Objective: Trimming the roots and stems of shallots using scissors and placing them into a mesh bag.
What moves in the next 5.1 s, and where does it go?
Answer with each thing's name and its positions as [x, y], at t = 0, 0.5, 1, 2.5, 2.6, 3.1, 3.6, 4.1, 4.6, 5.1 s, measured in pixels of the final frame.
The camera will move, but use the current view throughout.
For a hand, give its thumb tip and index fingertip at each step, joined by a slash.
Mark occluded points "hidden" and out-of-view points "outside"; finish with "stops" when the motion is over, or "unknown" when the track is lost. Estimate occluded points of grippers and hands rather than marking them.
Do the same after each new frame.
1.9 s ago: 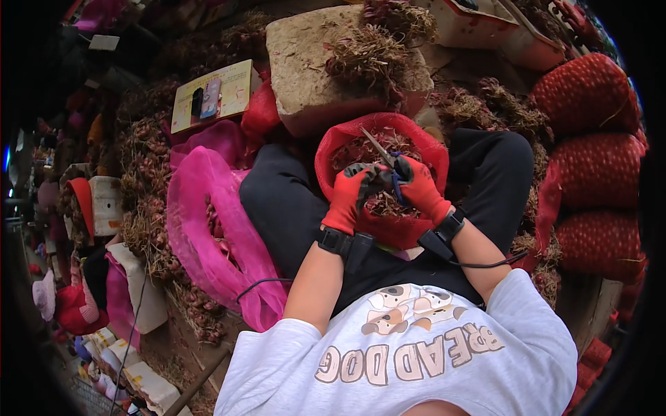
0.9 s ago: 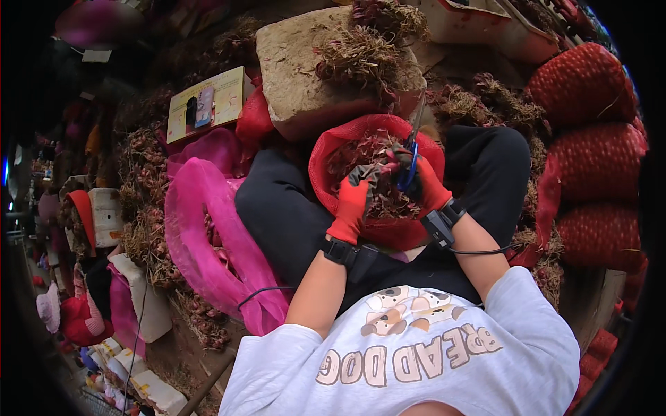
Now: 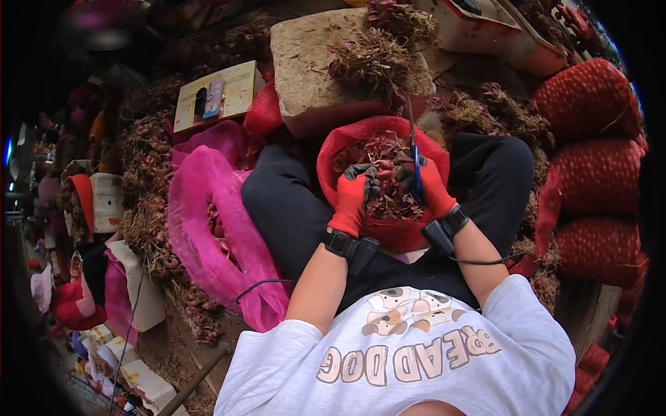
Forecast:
blue-handled scissors: [414, 151] [413, 152] [421, 141] [392, 93] [385, 94] [393, 96] [388, 103] [375, 97] [394, 89] [400, 101]
trimmed pink shallot: [383, 166] [383, 167] [296, 187] hidden hidden hidden hidden hidden hidden hidden
small shallot cluster: hidden hidden hidden hidden hidden [331, 87] [329, 97] [332, 104] [325, 103] [328, 99]
left hand: [372, 166]/[373, 167] [371, 167]/[377, 161] [270, 204]/[271, 187] [331, 97]/[317, 71] [339, 105]/[326, 85] [329, 98]/[328, 86] [327, 107]/[328, 90] [324, 109]/[329, 97] [326, 105]/[329, 101] [325, 99]/[324, 84]
right hand: [404, 163]/[399, 163] [402, 165]/[390, 163] [411, 155]/[405, 152] [393, 104]/[401, 103] [388, 103]/[396, 102] [393, 98]/[396, 112] [399, 122]/[389, 125] [375, 100]/[385, 117] [394, 91]/[410, 94] [408, 122]/[387, 107]

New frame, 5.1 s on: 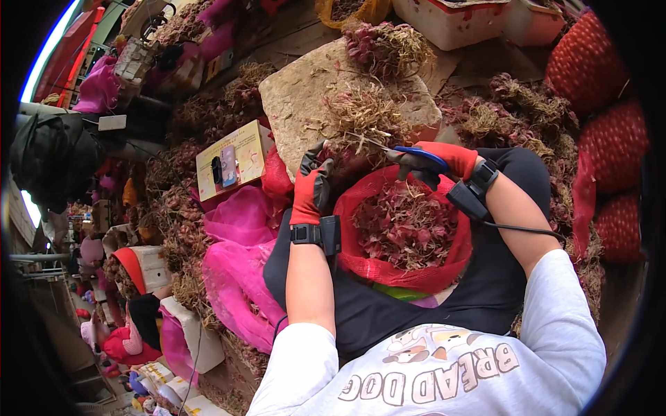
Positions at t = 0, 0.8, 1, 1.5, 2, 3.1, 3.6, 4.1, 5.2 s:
blue-handled scissors: [399, 151] [390, 151] [388, 154] [390, 154] [406, 131] [385, 153] [393, 160] [399, 151] [384, 146]
left hand: [326, 161]/[321, 144] [328, 167]/[326, 146] [335, 173]/[336, 152] [332, 172]/[332, 153] [334, 168]/[332, 143] [338, 177]/[340, 152] [331, 176]/[329, 154] [315, 168]/[314, 152] [306, 165]/[318, 157]
right hand: [410, 175]/[387, 160] [398, 168]/[399, 176] [392, 162]/[397, 174] [395, 166]/[397, 177] [404, 139]/[423, 127] [393, 169]/[395, 176] [399, 177]/[395, 184] [399, 158]/[405, 181] [383, 154]/[384, 170]

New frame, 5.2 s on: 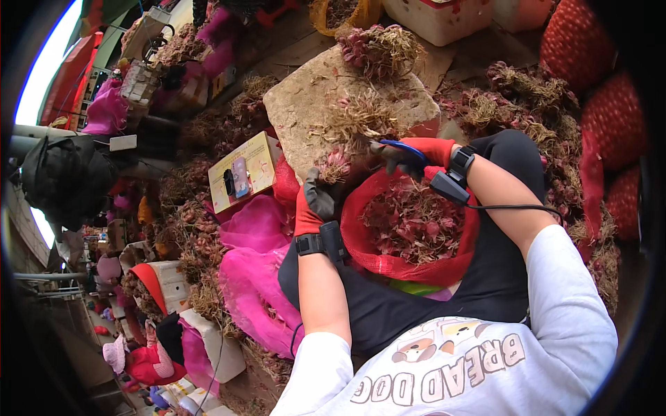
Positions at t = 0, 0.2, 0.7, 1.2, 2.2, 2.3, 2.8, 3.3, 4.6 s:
blue-handled scissors: [387, 144] [396, 160] [384, 150] [388, 138] [414, 166] [411, 172] [436, 172] [456, 179] [418, 201]
small shallot cluster: [333, 167] [329, 169] [338, 166] [317, 184] [396, 197] [401, 202] [406, 196] [370, 202] [403, 210]
left hand: [315, 167]/[326, 160] [310, 171]/[321, 163] [319, 168]/[329, 158] [299, 198]/[312, 182] [407, 210]/[397, 182] [415, 213]/[401, 189] [400, 199]/[396, 188] [366, 194]/[367, 191] [393, 205]/[394, 204]
right hand: [387, 151]/[389, 167] [390, 164]/[400, 185] [382, 157]/[385, 169] [382, 141]/[406, 149] [407, 184]/[401, 174] [407, 193]/[403, 185] [421, 184]/[414, 182] [433, 194]/[428, 186] [411, 220]/[408, 216]

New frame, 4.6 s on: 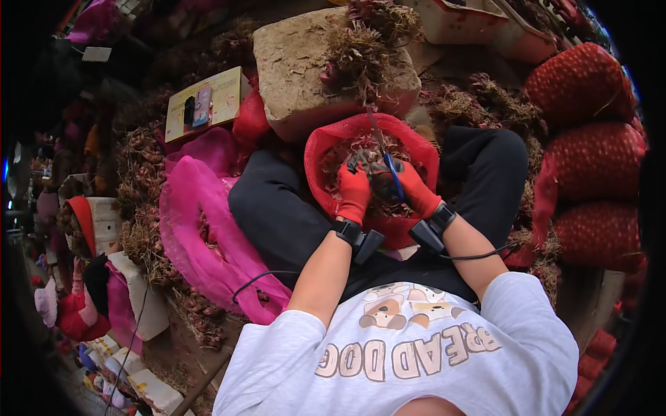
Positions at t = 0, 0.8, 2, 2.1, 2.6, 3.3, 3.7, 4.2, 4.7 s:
blue-handled scissors: [386, 155] [394, 144] [405, 137] [405, 138] [404, 139] [394, 147] [387, 144] [402, 137] [411, 141]
small shallot cluster: [366, 164] [377, 161] [368, 155] [368, 155] [367, 151] [371, 161] [358, 156] [377, 159] [381, 161]
left hand: [355, 160]/[356, 160] [366, 159]/[371, 154] [369, 154]/[364, 134] [368, 154]/[364, 135] [362, 156]/[359, 137] [370, 165]/[369, 155] [365, 161]/[359, 148] [366, 154]/[370, 145] [368, 155]/[378, 159]
right hand: [376, 171]/[373, 168] [389, 158]/[381, 154] [394, 155]/[389, 145] [392, 156]/[387, 146] [386, 157]/[388, 140] [381, 157]/[386, 152] [376, 159]/[375, 152] [391, 145]/[387, 142] [401, 148]/[394, 149]

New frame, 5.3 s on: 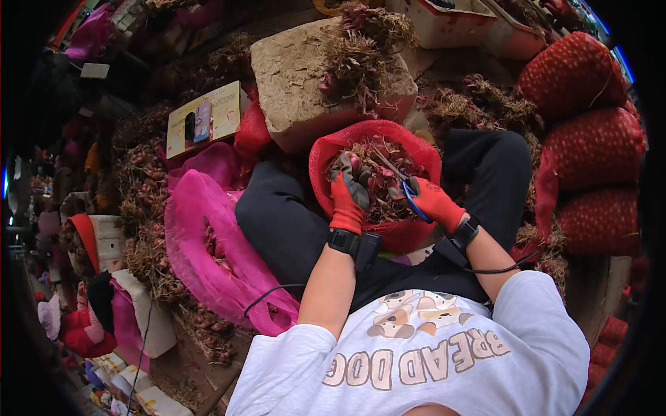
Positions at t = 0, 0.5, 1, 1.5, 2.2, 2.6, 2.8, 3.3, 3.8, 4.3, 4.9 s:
blue-handled scissors: [402, 180] [400, 185] [398, 189] [402, 186] [397, 184] [405, 180] [402, 179] [405, 179] [408, 166] [406, 155] [414, 152]
small shallot cluster: [355, 166] [368, 172] [368, 172] [370, 170] [369, 173] [367, 167] [363, 156] [362, 159] [368, 163] [385, 164] [384, 163]
left hand: [344, 157]/[348, 157] [362, 165]/[364, 168] [357, 162]/[362, 164] [361, 160]/[367, 158] [362, 164]/[368, 165] [362, 161]/[362, 156] [361, 159]/[351, 143] [374, 169]/[354, 139] [355, 154]/[367, 155] [383, 166]/[387, 156] [375, 166]/[379, 161]
right hand: [399, 193]/[405, 188] [393, 197]/[408, 189] [394, 200]/[396, 198] [398, 194]/[408, 195] [391, 193]/[405, 193] [399, 190]/[411, 189] [395, 190]/[406, 188] [400, 189]/[410, 188] [399, 176]/[397, 173] [396, 165]/[397, 158] [407, 159]/[399, 159]

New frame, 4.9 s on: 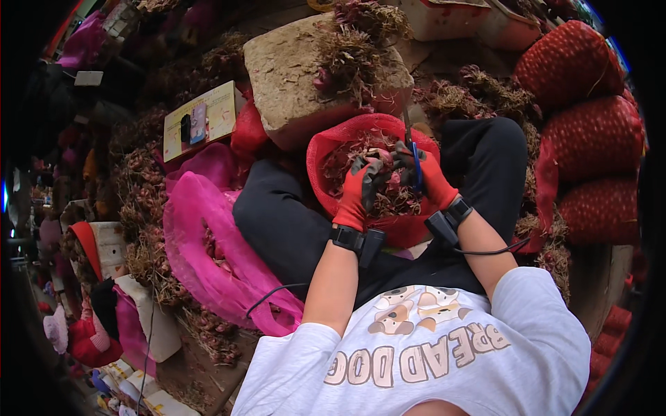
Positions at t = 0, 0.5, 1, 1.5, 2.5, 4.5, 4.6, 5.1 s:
blue-handled scissors: [411, 146] [391, 158] [414, 147] [401, 152] [406, 146] [406, 163] [410, 155] [329, 155]
small shallot cluster: [382, 158] [371, 168] [394, 163] [384, 168] [389, 161] [361, 158] [363, 155] hidden
left hand: [373, 161]/[376, 156] [371, 172]/[374, 165] [381, 175]/[385, 167] [380, 172]/[382, 166] [386, 177]/[383, 159] [357, 158]/[360, 158] [363, 158]/[365, 156] [354, 158]/[359, 154]
right hand: [404, 153]/[396, 153] [385, 172]/[383, 167] [403, 152]/[397, 153] [394, 163]/[389, 156] [395, 155]/[389, 159] [415, 178]/[422, 167] [408, 171]/[409, 161] [316, 178]/[313, 171]

